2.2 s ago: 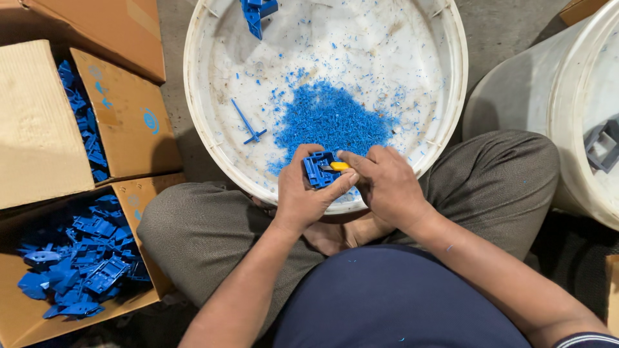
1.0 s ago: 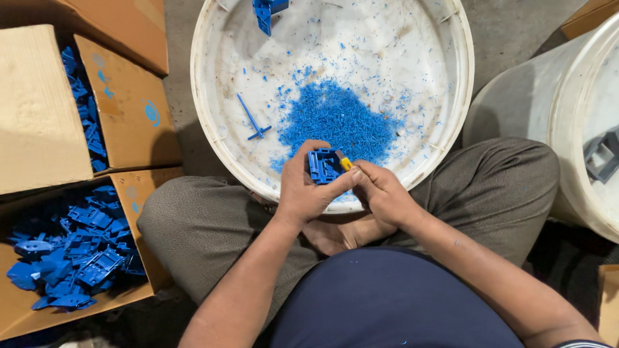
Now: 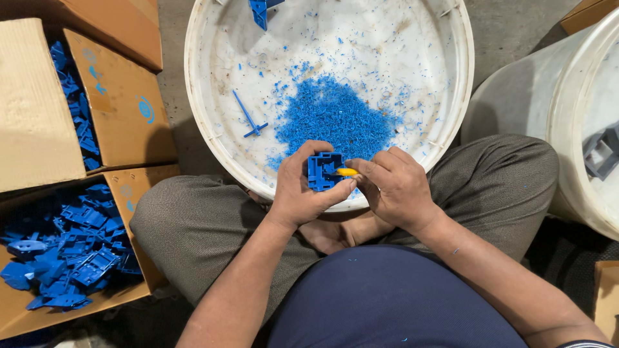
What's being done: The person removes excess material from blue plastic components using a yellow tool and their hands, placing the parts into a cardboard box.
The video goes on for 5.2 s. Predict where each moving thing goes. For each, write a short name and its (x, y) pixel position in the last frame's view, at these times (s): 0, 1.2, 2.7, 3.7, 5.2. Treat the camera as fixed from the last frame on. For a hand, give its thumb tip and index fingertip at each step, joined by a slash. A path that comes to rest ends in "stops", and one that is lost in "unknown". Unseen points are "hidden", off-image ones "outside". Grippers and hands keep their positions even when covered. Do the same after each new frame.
yellow utility knife: (347, 172) (344, 181) (350, 180) (393, 154) (400, 167)
blue plastic housing: (325, 171) (325, 178) (324, 174) (329, 194) (365, 194)
left hand: (353, 184)/(336, 156) (343, 196)/(338, 163) (349, 202)/(338, 163) (357, 210)/(321, 172) (380, 208)/(360, 173)
right hand: (354, 180)/(350, 165) (350, 183)/(345, 177) (354, 185)/(352, 180) (397, 163)/(380, 164) (387, 178)/(379, 168)

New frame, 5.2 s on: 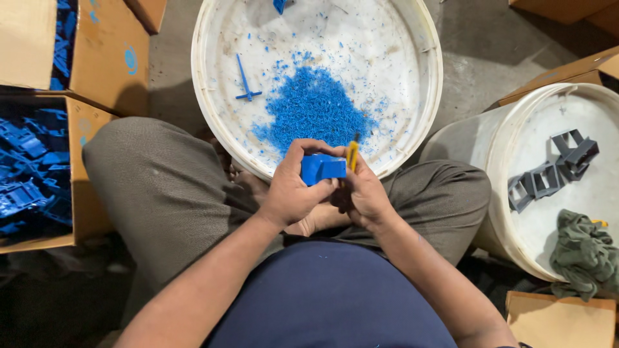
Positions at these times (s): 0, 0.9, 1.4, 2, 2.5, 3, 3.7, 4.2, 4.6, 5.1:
yellow utility knife: (353, 156) (330, 157) (344, 158) (330, 171) (330, 172) (327, 171) (335, 164) (326, 169) (326, 170) (326, 178)
blue plastic housing: (322, 170) (307, 157) (297, 153) (300, 181) (298, 181) (299, 181) (302, 171) stops
left hand: (336, 178)/(325, 146) (302, 162)/(305, 140) (304, 165)/(295, 130) (299, 159)/(306, 148) (299, 160)/(308, 148) (302, 158)/(308, 148) (297, 142)/(302, 138) (293, 127)/(290, 145) (294, 124)/(291, 145) (294, 119)/(290, 141)
right hand: (341, 163)/(335, 155) (332, 159)/(329, 159) (343, 160)/(335, 150) (307, 184)/(330, 176) (309, 182)/(332, 177) (308, 180)/(331, 180) (317, 165)/(320, 165) (302, 186)/(328, 170) (300, 186)/(331, 174) (307, 183)/(330, 181)

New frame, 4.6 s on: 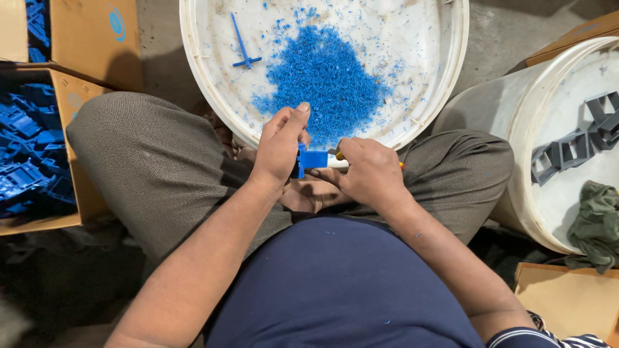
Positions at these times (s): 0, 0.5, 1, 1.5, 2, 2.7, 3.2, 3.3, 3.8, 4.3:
yellow utility knife: (340, 156) (340, 164) (371, 132) (381, 118) (366, 149) (361, 145) (366, 141) (367, 140) (373, 131) (361, 122)
blue plastic housing: (309, 160) (310, 158) (315, 139) hidden hidden hidden hidden hidden hidden hidden
blue plastic housing: hidden hidden hidden hidden outside outside outside outside (384, 111) (331, 123)
left hand: (305, 106)/(302, 128) (304, 101)/(301, 125) (296, 85)/(296, 90) outside (261, 22)/outside outside outside outside (333, 147)/(342, 140) (322, 111)/(321, 98)
right hand: (313, 172)/(346, 159) (320, 169)/(344, 167) (354, 136)/(353, 123) (379, 125)/(377, 106) (365, 140)/(362, 124) (363, 152)/(357, 135) (369, 149)/(361, 133) (370, 147)/(362, 132) (376, 134)/(361, 123) (344, 124)/(348, 121)

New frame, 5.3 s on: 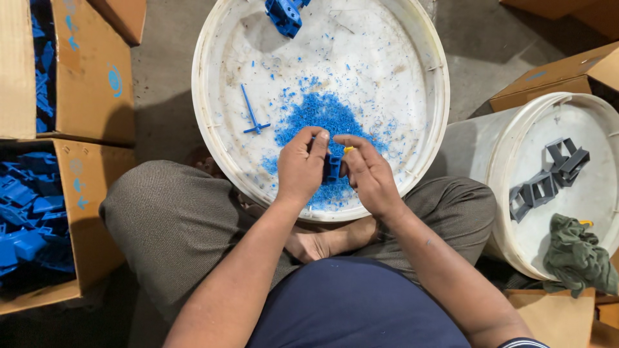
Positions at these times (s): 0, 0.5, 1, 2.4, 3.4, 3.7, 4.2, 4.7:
yellow utility knife: (348, 151) (345, 158) (342, 166) (349, 168) stops
blue plastic housing: (332, 162) (325, 166) (329, 174) (326, 163) (332, 169) stops
left hand: (324, 135)/(326, 140) (312, 129)/(315, 138) (321, 134)/(315, 140) (312, 135)/(316, 134) (325, 138)/(327, 155) stops
right hand: (348, 156)/(339, 143) (325, 187)/(337, 153) (317, 201)/(340, 167) (329, 174)/(340, 173) (322, 181)/(352, 174) stops

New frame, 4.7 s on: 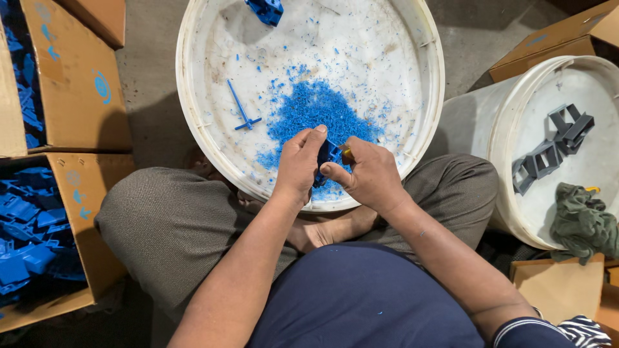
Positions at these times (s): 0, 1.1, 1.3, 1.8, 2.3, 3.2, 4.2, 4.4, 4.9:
yellow utility knife: (347, 154) (343, 147) (343, 150) (340, 157) (344, 151) (343, 159) (337, 155) (337, 157) (334, 162)
blue plastic housing: (328, 159) (328, 147) (328, 148) (328, 144) (323, 147) (324, 148) (319, 160) stops
left hand: (321, 127)/(322, 148) (314, 122)/(316, 141) (317, 123)/(315, 144) (316, 121)/(314, 143) (314, 142)/(315, 139) (315, 140)/(315, 135) (316, 126)/(318, 147) stops
right hand: (319, 171)/(350, 161) (319, 165)/(346, 152) (319, 164)/(344, 154) (323, 163)/(345, 166) (318, 166)/(346, 161) (321, 159)/(343, 164) (312, 194)/(339, 157) (311, 192)/(341, 161) (311, 189)/(341, 167)

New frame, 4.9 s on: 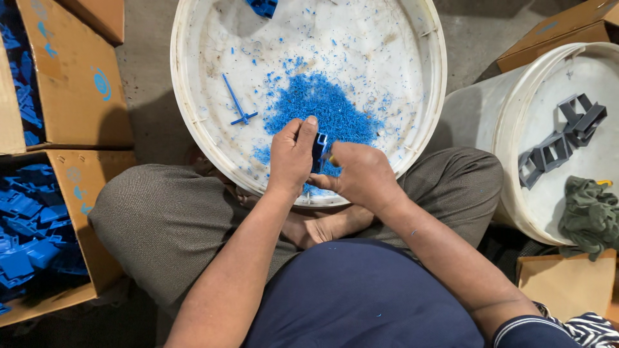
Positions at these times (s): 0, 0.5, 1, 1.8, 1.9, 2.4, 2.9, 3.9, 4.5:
yellow utility knife: (332, 158) (334, 156) (333, 155) (331, 166) (334, 163) (335, 153) (334, 160) (350, 131) (342, 155)
blue plastic housing: (318, 153) (318, 152) (318, 150) (311, 141) (310, 142) (309, 142) (309, 136) (319, 145) (315, 143)
left hand: (314, 119)/(312, 144) (312, 119)/(311, 143) (311, 118)/(311, 142) (294, 112)/(300, 127) (287, 115)/(294, 118) (286, 120)/(289, 115) (280, 111)/(292, 112) (311, 116)/(310, 130) (305, 113)/(305, 129)
right hand: (308, 185)/(339, 163) (308, 183)/(335, 158) (306, 182)/(338, 159) (309, 173)/(335, 175) (309, 174)/(337, 170) (311, 160)/(337, 163) (321, 159)/(335, 168) (330, 126)/(339, 128) (324, 173)/(335, 152)

